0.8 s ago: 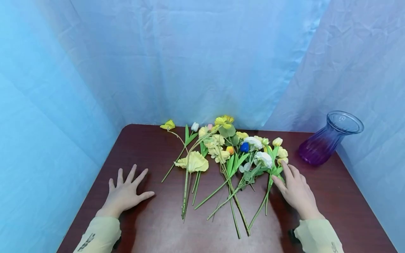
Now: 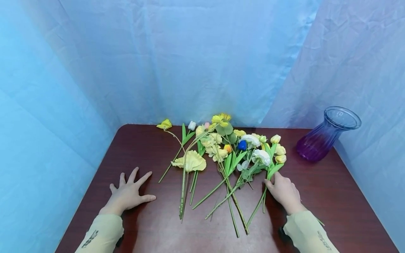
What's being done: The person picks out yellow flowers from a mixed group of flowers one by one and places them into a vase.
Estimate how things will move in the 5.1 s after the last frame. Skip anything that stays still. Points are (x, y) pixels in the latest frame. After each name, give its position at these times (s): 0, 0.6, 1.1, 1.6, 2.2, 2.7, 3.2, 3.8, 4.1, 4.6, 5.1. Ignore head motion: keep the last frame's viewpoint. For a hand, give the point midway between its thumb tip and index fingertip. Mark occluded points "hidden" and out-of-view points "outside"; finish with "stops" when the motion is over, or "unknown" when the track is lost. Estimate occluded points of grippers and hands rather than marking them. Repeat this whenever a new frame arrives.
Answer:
pale yellow tulip: (268, 186) (269, 185) (270, 178) (273, 163) (270, 144) (283, 120) (296, 110) (339, 105) (347, 112) (344, 120) (337, 120)
right hand: (269, 182) (270, 179) (272, 171) (272, 158) (271, 142) (286, 121) (297, 111) (340, 105) (347, 112) (357, 121) (335, 125)

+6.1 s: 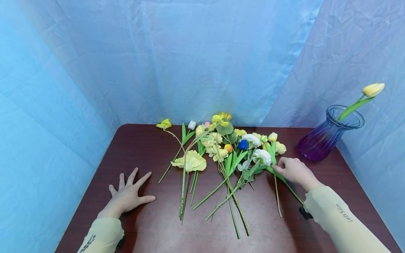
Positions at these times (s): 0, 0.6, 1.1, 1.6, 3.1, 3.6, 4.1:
pale yellow tulip: (275, 171) (275, 171) (278, 171) (285, 162) (285, 130) (294, 117) (314, 112)
right hand: (278, 169) (276, 174) (279, 172) (286, 162) (287, 131) (297, 117) (314, 112)

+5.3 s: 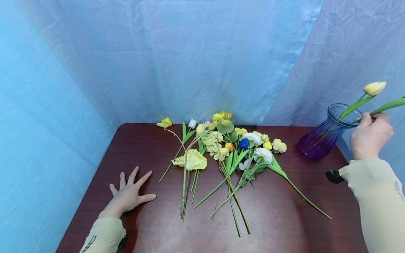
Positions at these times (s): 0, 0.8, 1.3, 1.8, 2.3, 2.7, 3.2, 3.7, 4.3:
pale yellow tulip: (367, 115) (352, 118) stops
white flower sprig with leaves: (248, 174) (248, 174) (248, 174) (248, 174) (248, 174) (249, 172) (251, 163) (273, 155) (305, 152)
right hand: (369, 113) (363, 121) (313, 135) (270, 165) (239, 192) (240, 187) (246, 176) (270, 168) (305, 163)

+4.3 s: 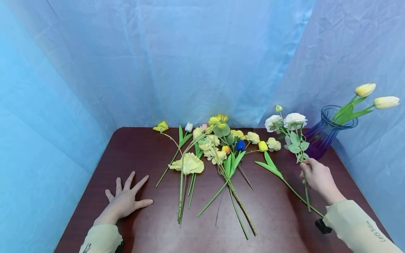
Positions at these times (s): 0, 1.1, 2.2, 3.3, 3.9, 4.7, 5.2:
white flower sprig with leaves: (301, 153) (305, 160) stops
right hand: (301, 165) (315, 167) (286, 163) (281, 178) (285, 181) stops

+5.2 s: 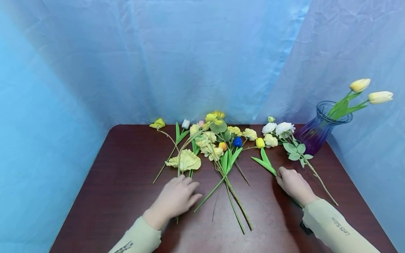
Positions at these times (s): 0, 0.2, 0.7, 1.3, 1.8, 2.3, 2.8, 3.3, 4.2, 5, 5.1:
bright yellow tulip: (277, 174) (277, 174) (275, 177) (276, 179) (275, 179) (276, 180) (276, 182) (279, 185) (288, 174) (297, 151) (299, 148)
blue tulip: (225, 176) (225, 176) (221, 175) (202, 162) (201, 159) stops
long-stemmed pale yellow flowers: (217, 164) (217, 164) (217, 164) (217, 164) (217, 164) (215, 166) (216, 157) (215, 155) (211, 165) stops
left hand: (200, 190) (207, 199) (206, 193) (195, 183) (230, 193) (223, 188) (225, 167) (222, 162) (217, 189) (175, 173) (167, 172)
right hand: (278, 178) (278, 178) (278, 181) (278, 183) (278, 182) (278, 183) (279, 185) (282, 187) (290, 176) (298, 155) (300, 151)

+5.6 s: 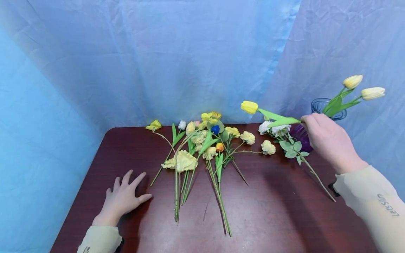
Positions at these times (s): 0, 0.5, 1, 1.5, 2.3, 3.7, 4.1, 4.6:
bright yellow tulip: (301, 122) (307, 104) (316, 98) (327, 102) (320, 109) stops
right hand: (304, 122) (310, 105) (317, 100) (329, 104) (336, 113) (242, 174) (244, 172) (248, 173)

